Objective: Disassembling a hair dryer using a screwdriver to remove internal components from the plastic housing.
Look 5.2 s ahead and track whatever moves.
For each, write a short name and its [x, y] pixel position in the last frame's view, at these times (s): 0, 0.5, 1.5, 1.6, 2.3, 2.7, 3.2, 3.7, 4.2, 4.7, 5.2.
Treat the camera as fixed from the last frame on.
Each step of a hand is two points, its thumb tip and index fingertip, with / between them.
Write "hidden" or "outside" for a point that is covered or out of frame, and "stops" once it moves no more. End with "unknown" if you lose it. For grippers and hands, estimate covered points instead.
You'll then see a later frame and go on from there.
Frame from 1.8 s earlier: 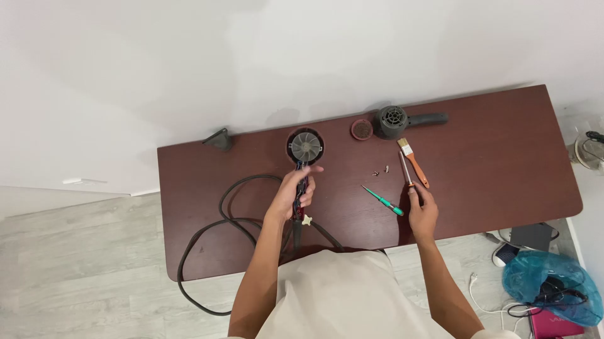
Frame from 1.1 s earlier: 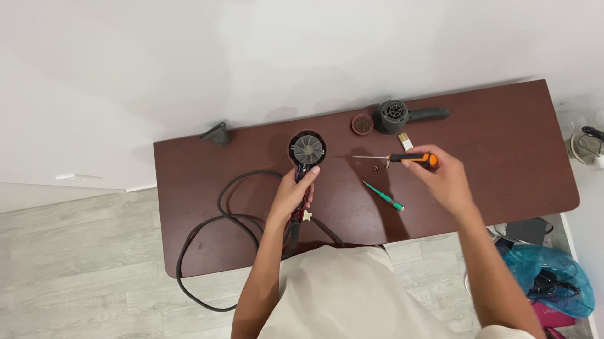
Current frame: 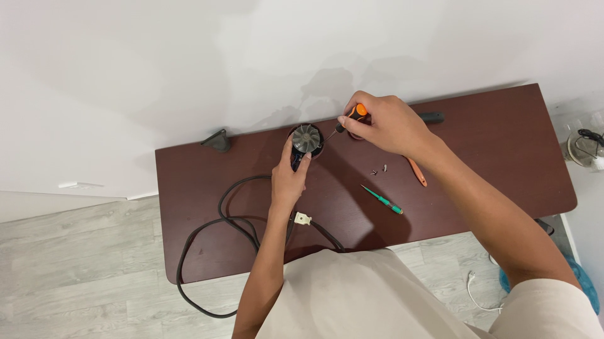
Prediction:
orange and black screwdriver: [347, 121] [341, 124] hidden hidden [329, 132] [329, 132] [329, 132] [329, 132] [330, 130] [331, 129] [336, 129]
right hand: [344, 123]/[348, 117] [338, 133]/[338, 125] [327, 129]/[336, 126] [340, 137]/[335, 138] [327, 145]/[330, 127] [335, 141]/[328, 142] [338, 142]/[334, 144] [332, 131]/[333, 123] [332, 126]/[337, 123] [325, 117]/[343, 117] [336, 142]/[326, 120]

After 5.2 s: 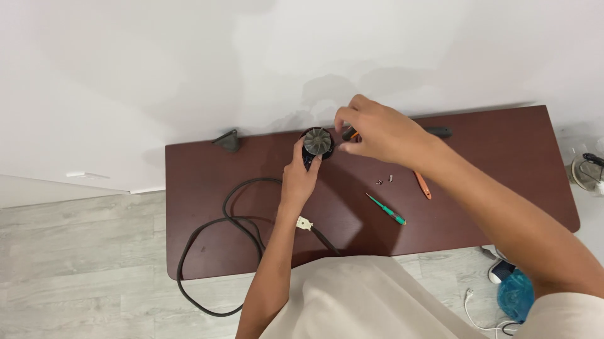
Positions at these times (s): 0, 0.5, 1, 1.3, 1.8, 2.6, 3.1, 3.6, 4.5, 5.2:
orange and black screwdriver: [349, 136] [340, 141] [350, 137] [343, 144] [382, 130] [392, 170] [411, 194] [425, 214] [423, 208] [362, 245]
right hand: [349, 149]/[340, 126] [353, 147]/[337, 143] [366, 139]/[358, 136] [355, 145]/[367, 140] [343, 142]/[351, 147] [331, 150]/[335, 147] [337, 151]/[335, 145] [404, 179]/[403, 176] [423, 166]/[418, 166] [352, 255]/[348, 250]

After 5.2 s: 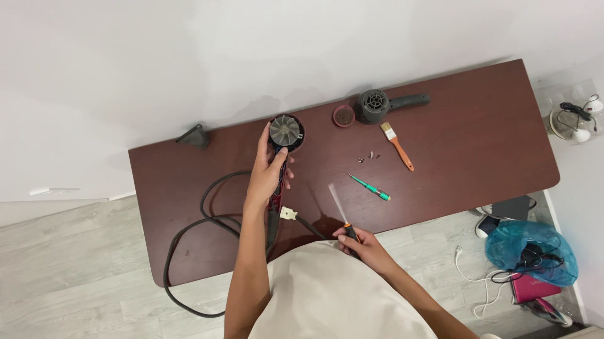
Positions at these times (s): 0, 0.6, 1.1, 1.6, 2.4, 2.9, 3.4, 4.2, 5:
maroon hair dryer body with fan and cord: [285, 137] [294, 145] [324, 157] [325, 158] [321, 157] [301, 158] stops
orange and black screwdriver: [348, 227] [389, 181] [382, 172] [379, 174] [373, 176] [358, 183] [358, 184] [357, 182] [354, 186]
left hand: [284, 150]/[268, 125] [291, 154]/[276, 133] [330, 175]/[316, 143] [330, 175]/[317, 141] [328, 177]/[316, 143] [312, 179]/[304, 149] [321, 185]/[308, 148] stops
right hand: [339, 238]/[335, 234] [393, 193]/[391, 179] [386, 184]/[385, 169] [384, 184]/[381, 170] [380, 184]/[372, 177] [364, 184]/[359, 190] [362, 192]/[357, 176] [354, 186]/[345, 174] [352, 191]/[344, 180]

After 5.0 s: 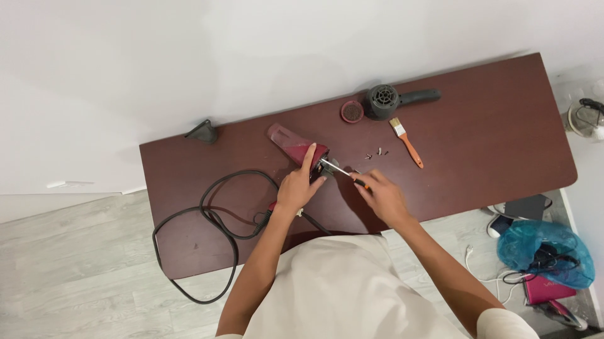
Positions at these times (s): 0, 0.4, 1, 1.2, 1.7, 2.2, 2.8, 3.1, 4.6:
left hand: [324, 180]/[314, 145] [320, 171]/[314, 144] [317, 168]/[316, 144] stops
right hand: [358, 188]/[350, 177] [360, 187]/[353, 175] [356, 191]/[348, 177] [357, 189]/[349, 177] [351, 187]/[348, 177] [358, 194]/[351, 179] [356, 182]/[351, 193] [353, 191]/[354, 180] [359, 173]/[356, 201]

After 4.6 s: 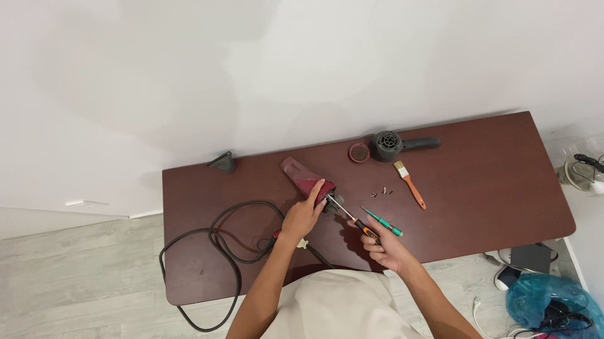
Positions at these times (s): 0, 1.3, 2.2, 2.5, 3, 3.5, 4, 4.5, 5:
orange and black screwdriver: [361, 226] [361, 220] [364, 215] [363, 216] [364, 219] [364, 218] [360, 216] [361, 215] [365, 212]
left hand: [324, 203]/[323, 180] [325, 204]/[325, 180] [325, 201]/[327, 179] [326, 200]/[326, 179] [324, 199]/[325, 178] [341, 212]/[324, 177] [327, 211]/[323, 178] stops
right hand: [366, 209]/[362, 235] [362, 223]/[358, 215] [364, 218]/[363, 210] [362, 222]/[362, 212] [366, 211]/[357, 228] [364, 215]/[355, 221] [362, 224]/[359, 211] [360, 218]/[358, 210] [368, 215]/[364, 208]

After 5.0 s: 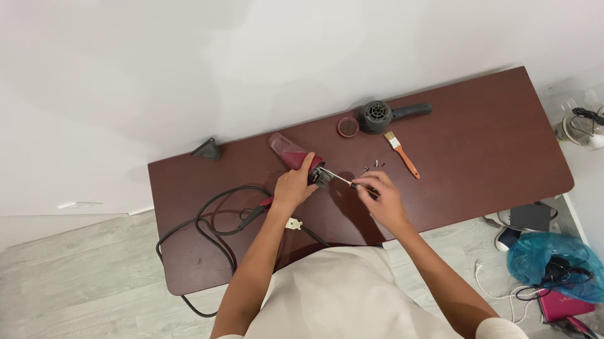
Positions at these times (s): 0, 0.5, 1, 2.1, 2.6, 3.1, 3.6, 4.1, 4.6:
maroon hair dryer body with fan and cord: [301, 158] [301, 159] [300, 158] [315, 161] [313, 161] stops
orange and black screwdriver: [356, 186] [357, 188] [357, 191] [352, 158] [350, 154] [340, 149] stops
left hand: [315, 188]/[311, 154] [315, 187]/[311, 154] [315, 187]/[310, 154] [327, 172]/[306, 146] [332, 177]/[307, 145] [332, 177]/[307, 142] [329, 173]/[304, 142] stops
right hand: [359, 189]/[354, 182] [379, 181]/[357, 187] [358, 200]/[360, 189] [348, 156]/[350, 152] [352, 158]/[352, 155] [359, 156]/[353, 152] [342, 152]/[344, 142] [352, 160]/[348, 151] [339, 163]/[348, 143]

